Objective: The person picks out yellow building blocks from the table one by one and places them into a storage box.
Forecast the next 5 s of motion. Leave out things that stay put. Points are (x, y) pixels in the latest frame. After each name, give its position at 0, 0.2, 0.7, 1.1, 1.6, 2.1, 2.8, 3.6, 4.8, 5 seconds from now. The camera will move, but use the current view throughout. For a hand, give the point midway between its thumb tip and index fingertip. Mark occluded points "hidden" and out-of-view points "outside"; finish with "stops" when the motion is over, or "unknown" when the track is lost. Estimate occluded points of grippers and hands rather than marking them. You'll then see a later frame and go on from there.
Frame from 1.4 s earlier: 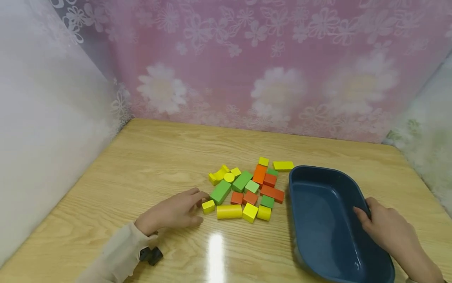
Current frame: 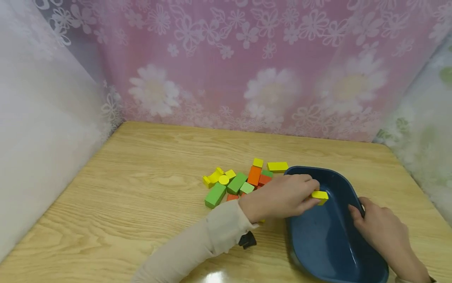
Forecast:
small yellow rectangular block: (320, 197) (329, 197) (333, 203) (324, 203) (321, 204) stops
yellow arch block: (213, 177) (213, 177) (213, 177) (213, 177) (213, 177) (213, 177) (213, 177) (216, 177) (225, 167) (230, 165)
left hand: (318, 199) (329, 200) (334, 203) (323, 204) (323, 208) (311, 174) (228, 166) (216, 184) (225, 174) (232, 174)
right hand: (359, 204) (359, 204) (359, 203) (359, 203) (359, 204) (359, 203) (360, 204) (363, 224) stops

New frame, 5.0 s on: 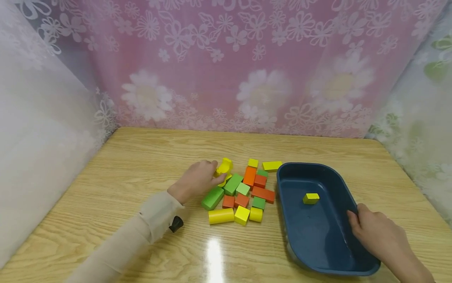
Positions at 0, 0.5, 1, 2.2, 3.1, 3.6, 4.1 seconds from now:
yellow arch block: (224, 167) (271, 169) (302, 180) (316, 183) (304, 182) (305, 183) (299, 186)
left hand: (226, 176) (266, 180) (296, 189) (311, 192) (294, 192) (302, 193) (290, 164)

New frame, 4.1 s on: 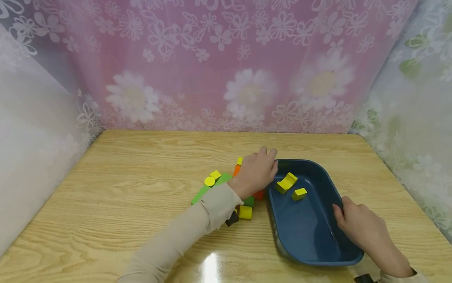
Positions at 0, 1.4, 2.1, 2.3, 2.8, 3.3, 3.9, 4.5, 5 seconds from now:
short yellow cylinder block: (209, 182) hidden hidden hidden hidden (220, 164) (283, 174) hidden hidden
left hand: (277, 161) (212, 183) (213, 181) (214, 181) (214, 180) (225, 167) (284, 175) (301, 206) (297, 207)

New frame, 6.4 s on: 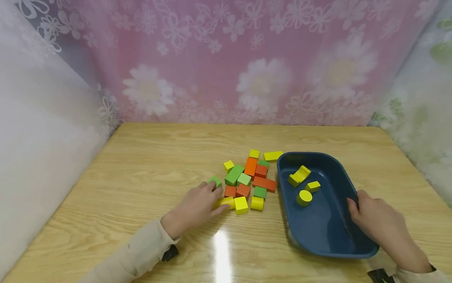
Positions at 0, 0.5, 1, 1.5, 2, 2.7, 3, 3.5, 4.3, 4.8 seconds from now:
long yellow cylinder block: (225, 203) (226, 204) (221, 201) (235, 186) (264, 173) (300, 169) (307, 173) (305, 184) stops
left hand: (231, 200) (229, 206) (225, 205) (235, 193) (264, 181) (300, 175) (307, 178) (308, 180) (286, 162) (266, 152)

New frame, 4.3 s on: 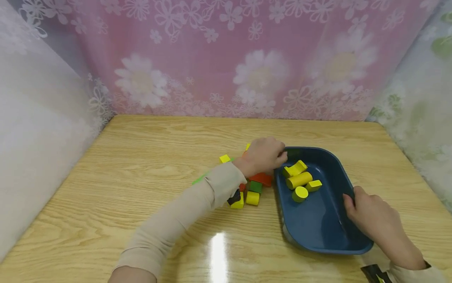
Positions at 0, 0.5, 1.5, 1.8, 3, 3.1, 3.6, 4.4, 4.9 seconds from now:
long flat yellow block: (268, 151) (268, 151) (272, 149) (271, 146) (308, 157) (314, 165) (326, 185) (329, 184) (321, 193)
left hand: (284, 157) (263, 147) (270, 153) (269, 151) (303, 164) (308, 170) (322, 190) (323, 192) (315, 192)

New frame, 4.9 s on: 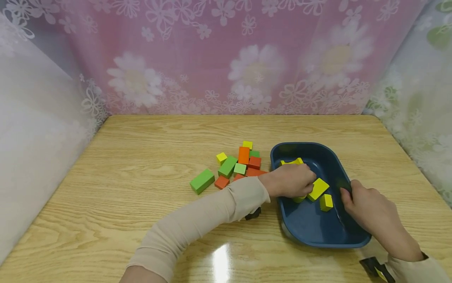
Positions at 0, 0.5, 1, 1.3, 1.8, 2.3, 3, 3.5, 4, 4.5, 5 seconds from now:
yellow cube block: (248, 145) (248, 145) (248, 145) (248, 145) (247, 145) (246, 145) (265, 134) (300, 161) (298, 163) stops
left hand: (312, 187) (306, 174) (265, 138) (249, 140) (252, 147) (252, 148) (271, 139) (302, 164) (299, 167) stops

